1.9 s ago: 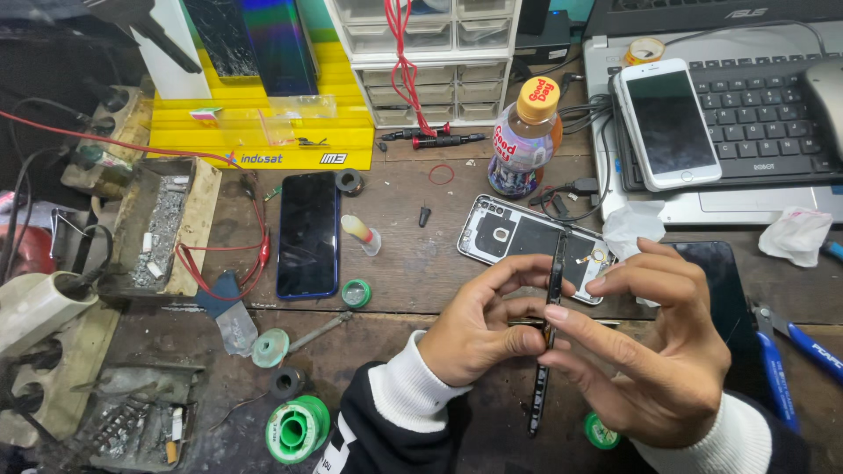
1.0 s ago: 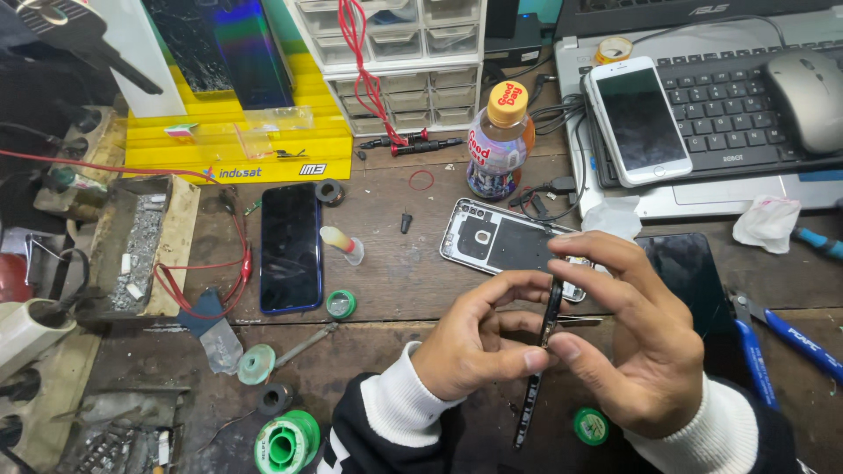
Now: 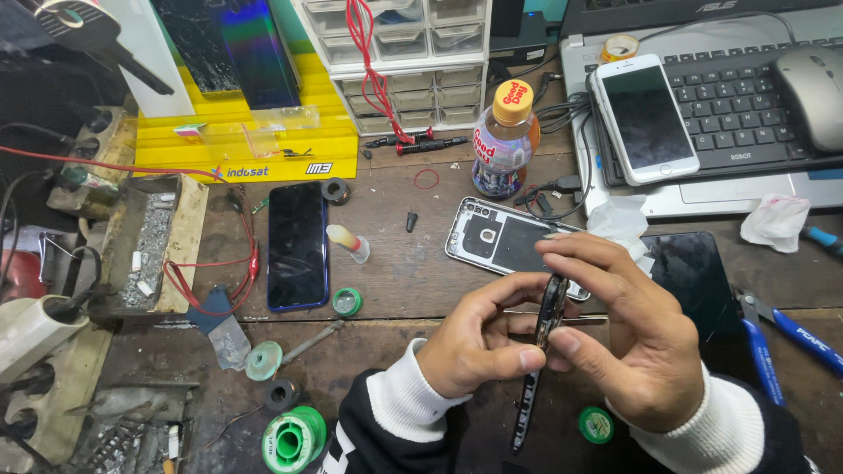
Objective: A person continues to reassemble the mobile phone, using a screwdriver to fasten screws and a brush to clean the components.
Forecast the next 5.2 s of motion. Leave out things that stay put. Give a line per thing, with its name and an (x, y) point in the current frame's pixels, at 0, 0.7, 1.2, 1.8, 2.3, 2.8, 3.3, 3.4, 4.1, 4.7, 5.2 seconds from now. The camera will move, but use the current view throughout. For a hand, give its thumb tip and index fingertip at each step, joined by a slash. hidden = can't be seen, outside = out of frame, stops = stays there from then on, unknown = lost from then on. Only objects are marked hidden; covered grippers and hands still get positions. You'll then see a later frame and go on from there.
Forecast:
opened Samsung phone with exposed battery: (540, 355) (538, 355) (443, 297) (436, 306) (429, 302) (424, 297) (464, 308) (465, 310) (466, 323) (527, 369) (519, 360)
black plastic motherboard bracket: (543, 205) (543, 205) (543, 205) (543, 205) (543, 205) (543, 205) (543, 205) (543, 205) (585, 231) (583, 277) (618, 205)
red rubber band: hidden hidden hidden hidden hidden hidden hidden hidden (564, 238) (553, 284) (560, 262)
left hand: (543, 363)/(562, 292) (536, 361)/(563, 290) (403, 308)/(462, 238) (392, 317)/(467, 237) (381, 313)/(458, 235) (378, 306)/(449, 230) (430, 320)/(492, 245) (430, 320)/(494, 246) (426, 322)/(504, 259) (497, 360)/(572, 327) (486, 350)/(558, 316)
right hand: (561, 340)/(553, 272) (571, 334)/(563, 274) (683, 216)/(664, 192) (583, 266)/(584, 251) (575, 269)/(585, 247) (580, 267)/(589, 261) (542, 239)/(572, 230) (553, 234)/(570, 233) (632, 241)/(632, 250) (630, 290)/(626, 303) (651, 221)/(653, 232)

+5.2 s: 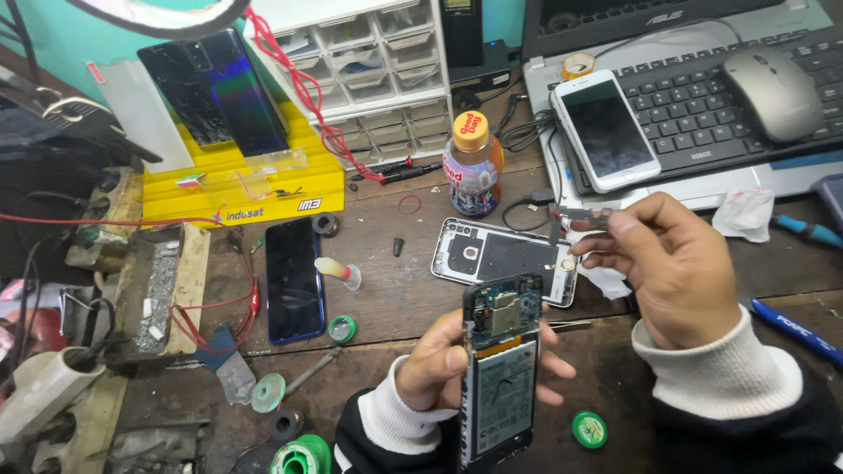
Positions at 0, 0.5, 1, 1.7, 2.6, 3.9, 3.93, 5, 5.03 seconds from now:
opened Samsung phone with exposed battery: (501, 371) (486, 362) (508, 376) (508, 380) (508, 382) (501, 378) (497, 378) (497, 369) (497, 369)
black plastic motherboard bracket: (580, 216) (568, 225) (547, 296) (538, 300) (537, 308) (569, 272) (571, 268) (571, 260) (571, 260)
red rubber band: (532, 274) (537, 253) stops
left hand: (465, 364)/(537, 326) (449, 356)/(520, 315) (491, 362)/(549, 337) (494, 368)/(550, 337) (496, 372)/(553, 343) (472, 365)/(548, 347) (469, 365)/(547, 347) (462, 361)/(535, 330) (461, 361)/(536, 331)
right hand: (616, 227)/(620, 237) (591, 247)/(607, 241) (578, 311)/(564, 298) (554, 308)/(557, 296) (563, 316)/(560, 306) (605, 281)/(606, 283) (605, 279)/(605, 283) (580, 290)/(571, 249) (582, 289)/(575, 251)

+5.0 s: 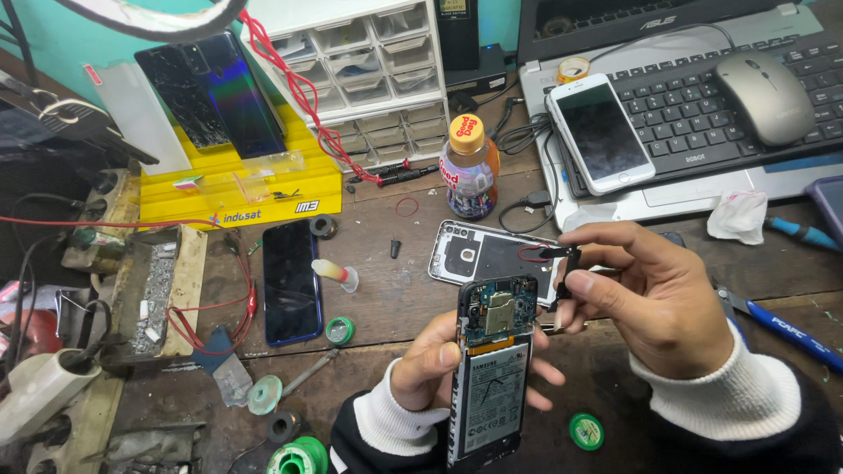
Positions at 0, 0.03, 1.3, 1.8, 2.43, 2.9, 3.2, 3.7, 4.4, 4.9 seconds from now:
black plastic motherboard bracket: (566, 261) (566, 261) (552, 307) (551, 285) (551, 293) (528, 301) (527, 306) (567, 294) (554, 296) (569, 279)
right hand: (575, 291)/(566, 251) (577, 289)/(570, 252) (555, 307)/(551, 283) (566, 302)/(565, 280) (569, 299)/(579, 281) (560, 316)/(567, 286) (564, 309)/(562, 274) (586, 287)/(570, 276) (572, 296)/(562, 259) (617, 283)/(600, 279)

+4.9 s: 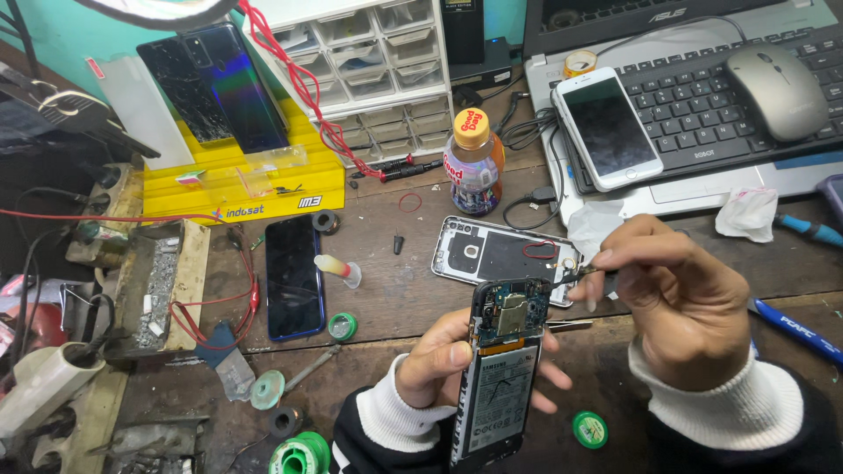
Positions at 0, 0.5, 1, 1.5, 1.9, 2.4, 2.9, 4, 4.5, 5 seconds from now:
opened Samsung phone with exposed battery: (501, 373) (497, 372) (499, 372) (500, 371) (502, 373) (499, 372) (497, 371) (514, 385) stops
black plastic motherboard bracket: (576, 276) (562, 271) (542, 299) (538, 294) (535, 298) (542, 299) (593, 269) (536, 321) (528, 321) (527, 320)
left hand: (470, 362)/(539, 337) (464, 360)/(540, 332) (466, 360)/(541, 334) (467, 358)/(546, 330) (469, 360)/(545, 325) (466, 358)/(544, 325) (464, 357)/(539, 334) (501, 374)/(561, 348) (501, 368)/(560, 348) (501, 365)/(554, 350)
right hand: (625, 281)/(607, 277) (587, 301)/(599, 272) (575, 297)/(580, 297) (544, 320)/(559, 310) (548, 318)/(560, 255) (576, 308)/(565, 301) (619, 272)/(601, 250) (549, 324)/(551, 309) (543, 333)/(541, 314) (546, 330)/(545, 324)

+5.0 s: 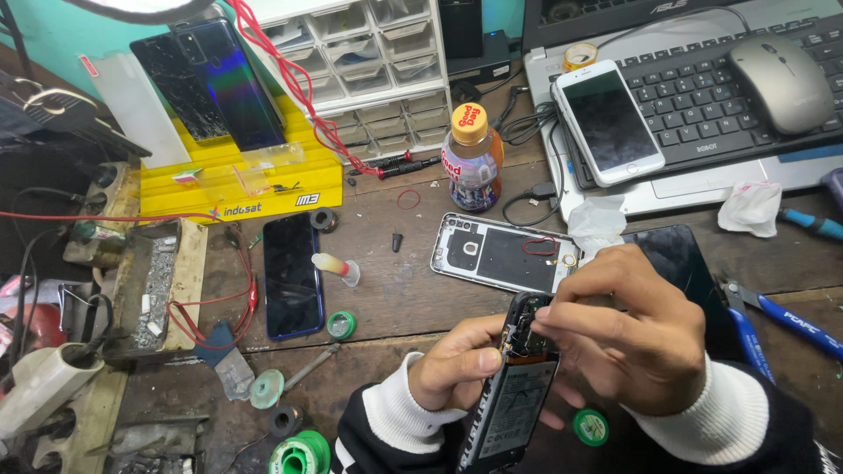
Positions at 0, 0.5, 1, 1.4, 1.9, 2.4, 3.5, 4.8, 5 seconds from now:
black plastic motherboard bracket: (527, 320) (527, 316) (538, 314) (533, 312) (575, 269) (560, 308) (530, 311) (538, 299) (534, 310)
left hand: (501, 365)/(555, 349) (493, 358)/(553, 341) (488, 360)/(550, 343) (491, 360)/(558, 336) (477, 359)/(553, 349) (482, 365)/(562, 356) (487, 363)/(542, 347) (470, 359)/(552, 348) (467, 362)/(531, 342)
right hand: (547, 330)/(546, 324) (530, 335)/(532, 315) (528, 333)/(541, 312) (539, 328)/(551, 319) (586, 289)/(599, 282) (562, 321)/(568, 304) (546, 317)/(552, 303) (547, 313)/(565, 289) (539, 325)/(569, 301)

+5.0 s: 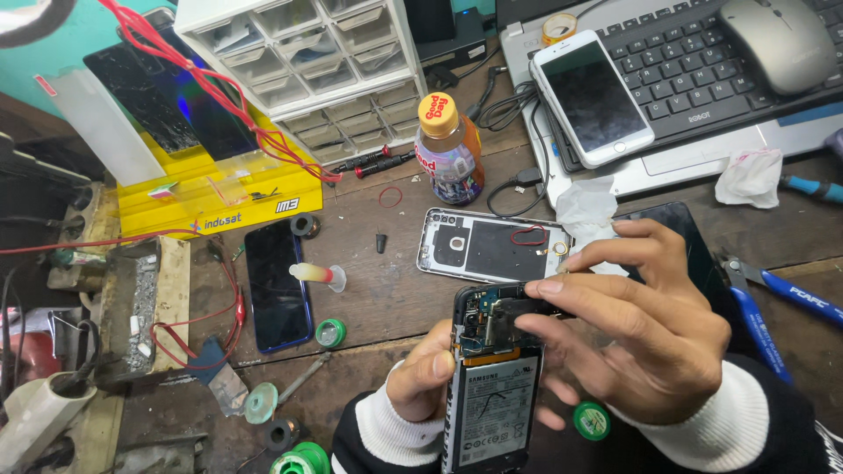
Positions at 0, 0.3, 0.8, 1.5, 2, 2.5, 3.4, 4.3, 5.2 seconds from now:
opened Samsung phone with exposed battery: (495, 379) (503, 391) (489, 386) (485, 382) (353, 338) (435, 326) (486, 346) (492, 349) (494, 349)
black plastic motherboard bracket: (516, 311) (522, 316) (514, 309) (509, 307) (579, 198) (541, 241) (548, 226) (514, 282) (516, 281)
left hand: (452, 368)/(521, 340) (458, 381)/(563, 356) (431, 369)/(552, 369) (433, 371)/(540, 348) (286, 338)/(383, 264) (388, 315)/(480, 278) (443, 327)/(538, 310) (461, 326)/(538, 305) (462, 329)/(536, 299)
right hand: (524, 325)/(553, 300) (529, 343)/(559, 310) (558, 320)/(569, 264) (537, 323)/(539, 296) (616, 207)/(625, 182) (574, 263)/(589, 241) (568, 268)/(560, 207) (555, 288)/(543, 276) (550, 282)/(543, 271)

